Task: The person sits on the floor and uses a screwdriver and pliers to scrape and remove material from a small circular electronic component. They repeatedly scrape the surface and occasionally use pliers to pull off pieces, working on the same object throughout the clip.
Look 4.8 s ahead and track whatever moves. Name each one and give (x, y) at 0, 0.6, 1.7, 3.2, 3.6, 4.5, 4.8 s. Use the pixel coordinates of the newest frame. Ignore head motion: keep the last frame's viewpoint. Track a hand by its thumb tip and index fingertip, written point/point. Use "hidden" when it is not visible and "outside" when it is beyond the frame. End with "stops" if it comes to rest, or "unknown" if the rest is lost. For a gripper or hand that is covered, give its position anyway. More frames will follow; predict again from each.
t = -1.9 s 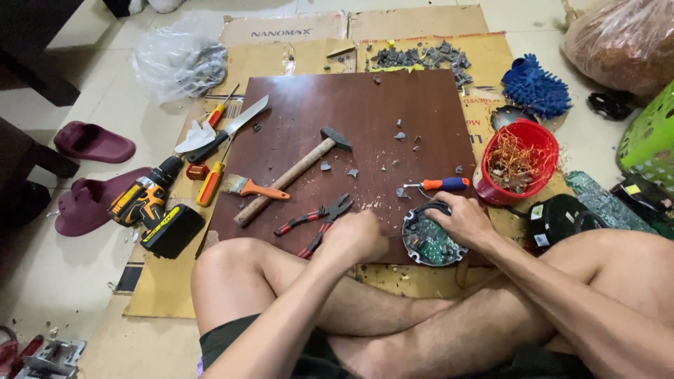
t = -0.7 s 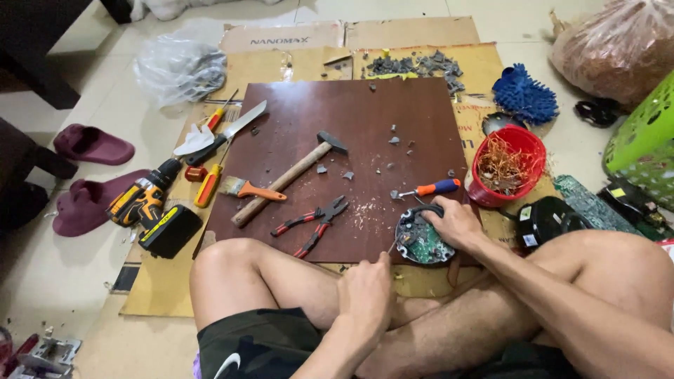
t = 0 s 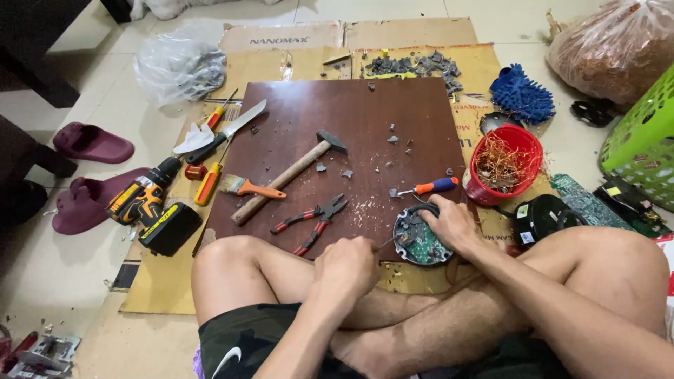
round black housing with green circuit board: (423, 236) (422, 235) (425, 239) (419, 234) (417, 198) (397, 151) (431, 191)
long screwdriver with dark blue handle: (381, 246) (370, 249) hidden (375, 240) (347, 234) (345, 234) (351, 213)
left hand: (368, 260)/(378, 258) (357, 261)/(367, 257) (395, 228)/(385, 232) (367, 257)/(374, 246) (351, 247)/(347, 238) (351, 249)/(350, 246) (346, 237)/(343, 229)
right hand: (422, 215)/(424, 211) (423, 214)/(426, 213) (423, 216)/(424, 212) (425, 215)/(429, 215) (416, 193)/(428, 192) (410, 164)/(409, 138) (436, 188)/(447, 181)

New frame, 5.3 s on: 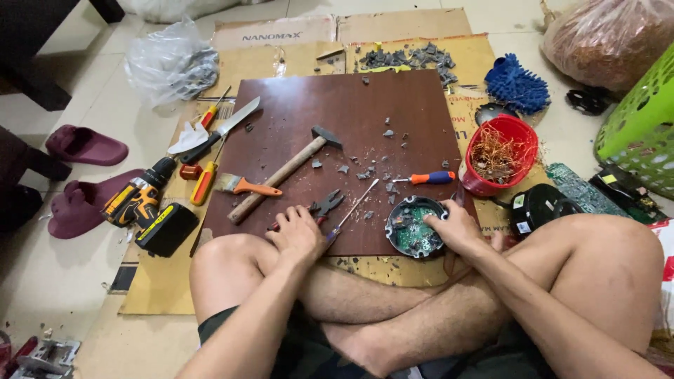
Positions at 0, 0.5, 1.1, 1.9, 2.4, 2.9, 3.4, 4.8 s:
pliers with red and black handles: (316, 212) (320, 205) (391, 232) (397, 250) (402, 250) (378, 252) (334, 241) (300, 210)
left hand: (316, 230)/(298, 212) (315, 211)/(301, 216) (385, 247)/(366, 228) (413, 248)/(405, 250) (415, 258)/(412, 259) (386, 251)/(396, 251) (332, 231)/(337, 227) (341, 231)/(335, 227)
right hand: (424, 219)/(434, 207) (429, 223)/(438, 209) (430, 220)/(438, 205) (431, 212)/(435, 197) (434, 210)/(442, 184) (453, 200)/(449, 194) (511, 159)/(507, 156) (421, 212)/(418, 196)

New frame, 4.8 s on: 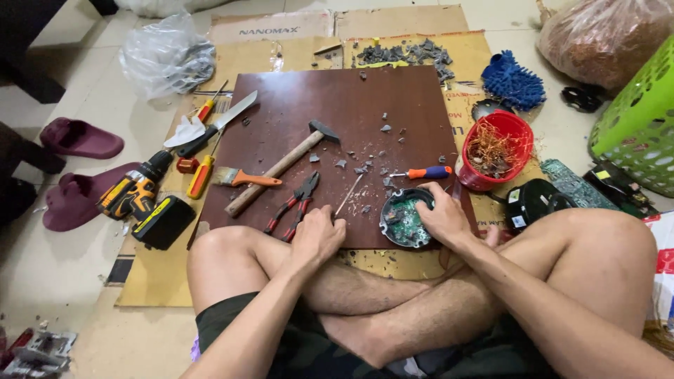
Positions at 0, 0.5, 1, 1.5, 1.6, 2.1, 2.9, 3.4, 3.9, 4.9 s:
round black housing with green circuit board: (409, 218) (412, 223) (411, 223) (412, 222) (411, 221) (405, 222) (408, 224) (408, 225) (404, 233) (412, 219)
long screwdriver with dark blue handle: (339, 210) (352, 251) (357, 245) (361, 232) (372, 231) (381, 236) (367, 236) (359, 237) (378, 253) (380, 223)
left hand: (338, 224)/(332, 221) (341, 268)/(347, 253) (342, 266)/(354, 252) (349, 241)/(356, 243) (360, 247)/(359, 245) (375, 261)/(378, 239) (353, 250)/(366, 243) (347, 245)/(357, 238) (368, 263)/(375, 258) (371, 231)/(363, 230)
right hand: (418, 205)/(414, 190) (411, 202)/(408, 194) (408, 202)/(408, 194) (407, 203)/(406, 195) (407, 202)/(406, 195) (413, 201)/(414, 198) (410, 202)/(411, 195) (408, 203)/(407, 195) (398, 211)/(396, 201) (414, 198)/(417, 192)

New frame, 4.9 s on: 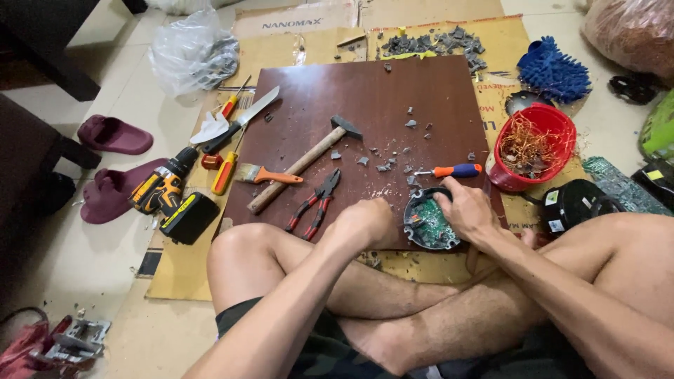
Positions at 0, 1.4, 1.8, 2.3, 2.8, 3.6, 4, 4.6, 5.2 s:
long screwdriver with dark blue handle: (398, 223) (370, 249) (409, 240) (400, 240) (406, 235) (385, 235) (400, 231) (374, 225) (356, 200)
left hand: (389, 232)/(381, 230) (366, 248)/(373, 240) (409, 254)/(418, 246) (393, 251)/(402, 244) (403, 252)/(411, 240) (374, 241)/(381, 231) (385, 244)/(397, 235) (371, 247)/(373, 232) (325, 216)/(304, 202)
right hand: (436, 197)/(439, 191) (434, 200)/(433, 193) (447, 196)/(451, 199) (447, 197)/(450, 198) (448, 197)/(451, 196) (444, 196)/(448, 194) (448, 195)/(451, 193) (453, 192)/(456, 190) (454, 190)/(461, 190)

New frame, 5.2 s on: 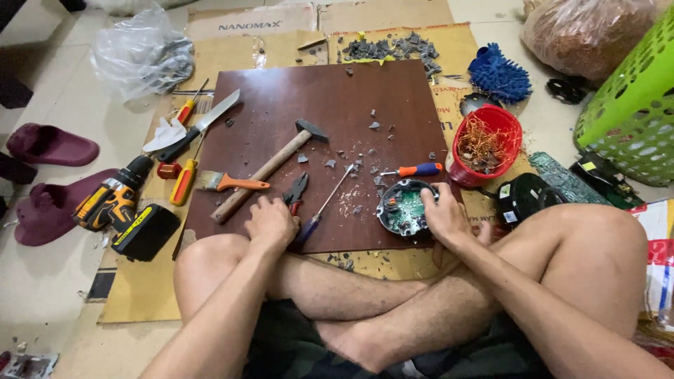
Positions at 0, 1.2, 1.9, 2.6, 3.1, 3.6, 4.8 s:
round black housing with green circuit board: (408, 208) (401, 218) (398, 225) (408, 192) (397, 196) (393, 192) (413, 204)
pliers with red and black handles: (293, 198) (352, 216) (351, 264) (360, 239) (367, 234) (288, 199) (286, 204)
left hand: (298, 222)/(275, 208) (353, 221)/(348, 209) (372, 257)/(361, 266) (385, 238)/(368, 246) (364, 245)/(358, 244) (291, 210)/(276, 205) (335, 226)/(337, 224)
right hand: (423, 190)/(429, 189) (416, 200)/(427, 201) (404, 210)/(408, 195) (426, 192)/(434, 183) (425, 217)/(418, 204) (435, 163)/(449, 166) (426, 194)/(432, 177)

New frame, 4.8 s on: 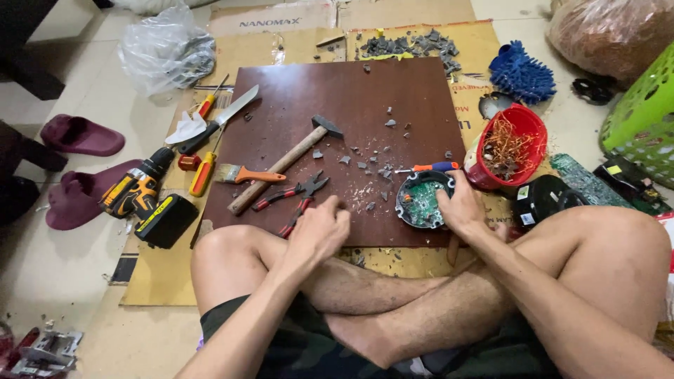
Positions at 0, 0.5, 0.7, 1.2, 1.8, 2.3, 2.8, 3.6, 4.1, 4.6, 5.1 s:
round black housing with green circuit board: (424, 201) (422, 205) (421, 208) (418, 210) (419, 211) (419, 210) (419, 209) (420, 209) (416, 213) stops
long screwdriver with dark blue handle: (342, 207) (369, 219) (375, 216) (366, 222) (371, 225) (374, 229) (372, 227) (369, 223) (370, 216) (362, 219) (379, 224)
left hand: (347, 220)/(349, 218) (361, 224)/(358, 230) (358, 212)/(359, 222) (355, 221)/(350, 230) (387, 236)/(382, 242) (359, 236)/(369, 240) (383, 229)/(383, 238) (360, 228)/(369, 227) (363, 215)/(362, 221) (347, 218)/(357, 224) (359, 220)/(356, 223)
right hand: (437, 191)/(444, 175) (431, 195)/(433, 177) (431, 197)/(432, 178) (427, 199)/(427, 181) (427, 203)/(427, 185) (429, 199)/(430, 182) (429, 198)/(428, 179) (426, 199)/(429, 184) (427, 203)/(429, 184) stops

